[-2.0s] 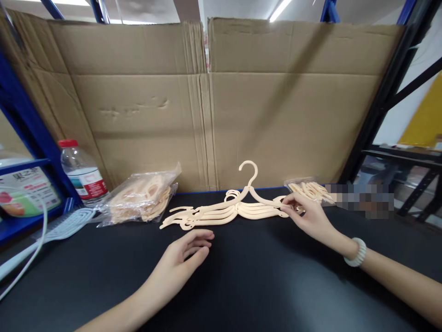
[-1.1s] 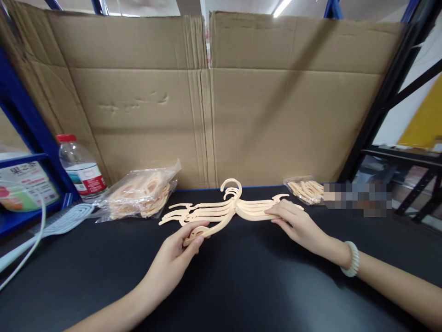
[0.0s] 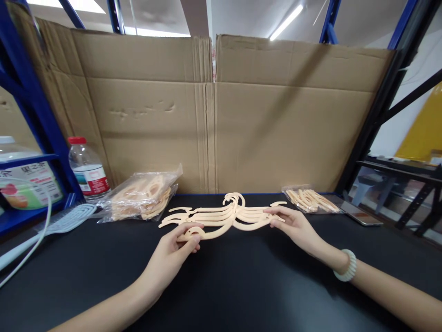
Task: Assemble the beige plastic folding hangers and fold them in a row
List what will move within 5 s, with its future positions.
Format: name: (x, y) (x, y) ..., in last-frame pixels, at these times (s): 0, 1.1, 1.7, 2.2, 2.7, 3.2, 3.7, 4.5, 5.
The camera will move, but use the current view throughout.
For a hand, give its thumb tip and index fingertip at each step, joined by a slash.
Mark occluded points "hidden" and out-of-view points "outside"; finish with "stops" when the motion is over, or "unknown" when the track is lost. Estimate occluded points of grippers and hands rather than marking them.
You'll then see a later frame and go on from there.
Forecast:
beige plastic folding hanger: (232, 221) (234, 270) (235, 277) (236, 268) (232, 258) stops
left hand: (204, 233)/(204, 229) (224, 256)/(225, 247) (227, 257)/(230, 250) (223, 282)/(232, 243) (219, 284)/(235, 254) (219, 289)/(237, 278) (217, 279)/(235, 267) (203, 247)/(213, 234) (203, 250)/(216, 240)
right hand: (270, 220)/(264, 213) (253, 299)/(229, 262) (253, 316)/(239, 300) (253, 309)/(231, 259) (248, 275)/(234, 249) (249, 266)/(237, 250) (263, 229)/(256, 224) (284, 204)/(279, 205) (274, 216)/(268, 215)

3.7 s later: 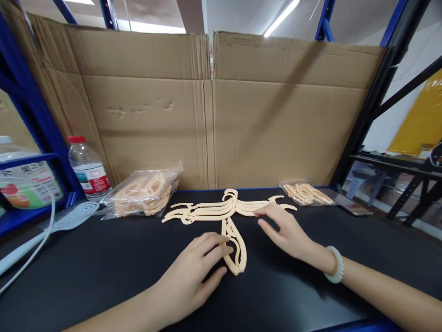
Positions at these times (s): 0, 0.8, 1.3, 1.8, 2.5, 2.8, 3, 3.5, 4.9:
beige plastic folding hanger: (235, 210) (235, 210) (235, 210) (235, 208) (241, 188) (230, 203) (228, 204) (229, 204) (234, 231)
left hand: (220, 266)/(237, 254) (206, 238)/(215, 226) (206, 241)/(218, 232) (206, 241)/(217, 233) (198, 222)/(191, 210) (205, 232)/(207, 212) (205, 229)/(205, 215) (207, 230)/(207, 219) (206, 225)/(198, 210)
right hand: (261, 221)/(255, 216) (281, 197)/(277, 198) (272, 209)/(266, 208) (267, 212)/(267, 214) (277, 204)/(272, 201) (270, 216)/(263, 212) (272, 216)/(263, 210) (275, 211)/(271, 207) (274, 208)/(267, 202)

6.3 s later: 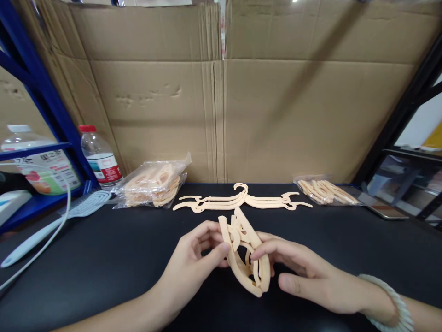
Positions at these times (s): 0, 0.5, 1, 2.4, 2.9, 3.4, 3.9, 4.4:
beige plastic folding hanger: (245, 255) (251, 263) (254, 252) (265, 235) stops
beige plastic folding hanger: (244, 201) (244, 201) (244, 201) (244, 201) (244, 201) (244, 201) (247, 200) (255, 176)
left hand: (235, 245)/(231, 239) (239, 248)/(238, 234) (238, 257)/(243, 227) (241, 316)/(254, 257) (238, 307)/(254, 255) (220, 237)/(226, 221) (216, 234)/(222, 222) (206, 218)/(198, 201)
right hand: (280, 283)/(253, 261) (282, 284)/(253, 264) (280, 271)/(255, 250) (269, 267)/(259, 228) (272, 269)/(258, 236) (286, 208)/(280, 204) (283, 208)/(284, 211) (293, 198)/(292, 196)

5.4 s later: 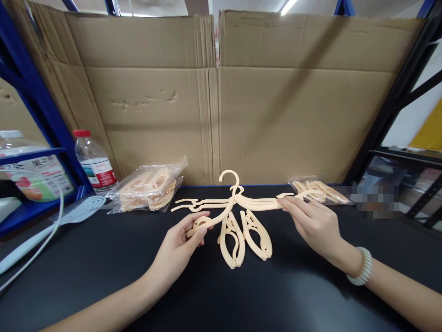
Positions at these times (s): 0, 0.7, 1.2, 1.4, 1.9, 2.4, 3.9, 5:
beige plastic folding hanger: (231, 241) (231, 241) (231, 241) (231, 241) (231, 241) hidden (226, 237) (220, 239)
beige plastic folding hanger: (256, 235) (256, 235) (256, 235) (256, 235) (256, 235) (256, 235) (251, 235) (247, 236)
beige plastic folding hanger: (233, 200) (234, 202) (241, 213) (242, 247) (241, 259) (241, 253) (276, 233) (271, 233)
left hand: (210, 224)/(210, 213) (211, 226)/(212, 217) (210, 224)/(208, 213) (215, 228)/(212, 213) (229, 244)/(230, 235) (234, 255)/(239, 233) (240, 313)/(255, 261) (212, 233)/(216, 225)
right hand: (291, 207)/(279, 201) (286, 208)/(276, 194) (283, 206)/(276, 199) (281, 209)/(279, 195) (265, 276)/(244, 263) (268, 291)/(242, 253) (276, 248)/(270, 231) (279, 207)/(277, 206)

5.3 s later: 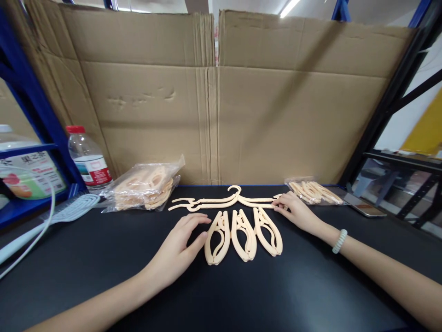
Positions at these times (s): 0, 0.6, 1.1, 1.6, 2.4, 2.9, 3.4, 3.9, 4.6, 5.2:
beige plastic folding hanger: (237, 198) (245, 177) (232, 198) (232, 199) (232, 199) (234, 199) (241, 226) (239, 252) (241, 255) (241, 270)
left hand: (207, 230)/(212, 223) (201, 221)/(200, 209) (208, 226)/(204, 206) (206, 224)/(207, 213) (208, 226)/(210, 215) (208, 227)/(210, 215) (209, 224)/(205, 213) (226, 245)/(225, 243) (230, 252)/(230, 252) (233, 259)/(232, 257)
right hand: (274, 206)/(273, 209) (283, 197)/(282, 198) (279, 209)/(278, 207) (284, 205)/(275, 203) (285, 205)/(275, 199) (278, 208)/(277, 190) (283, 203)/(279, 191) (267, 263)/(252, 258) (278, 328)/(240, 257) (277, 315)/(242, 283)

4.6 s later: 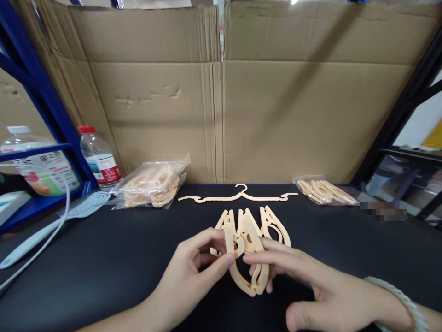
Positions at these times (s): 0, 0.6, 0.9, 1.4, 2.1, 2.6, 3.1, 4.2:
beige plastic folding hanger: (248, 257) (248, 273) (272, 234) (297, 227) stops
beige plastic folding hanger: (242, 195) (242, 195) (242, 195) (242, 195) (242, 195) (242, 195) (253, 177) (237, 193)
left hand: (237, 254)/(236, 253) (240, 261)/(239, 258) (232, 253)/(235, 238) (224, 241)/(226, 232) (224, 237)/(226, 232) (219, 235)/(220, 231) (211, 226)/(212, 221) (212, 220)/(214, 207)
right hand: outside/(248, 259) (287, 323)/(250, 287) (282, 233)/(270, 234) (287, 210)/(297, 224) (286, 201)/(277, 196) (285, 202)/(287, 204) (296, 197)/(293, 193) (289, 209)/(292, 208)

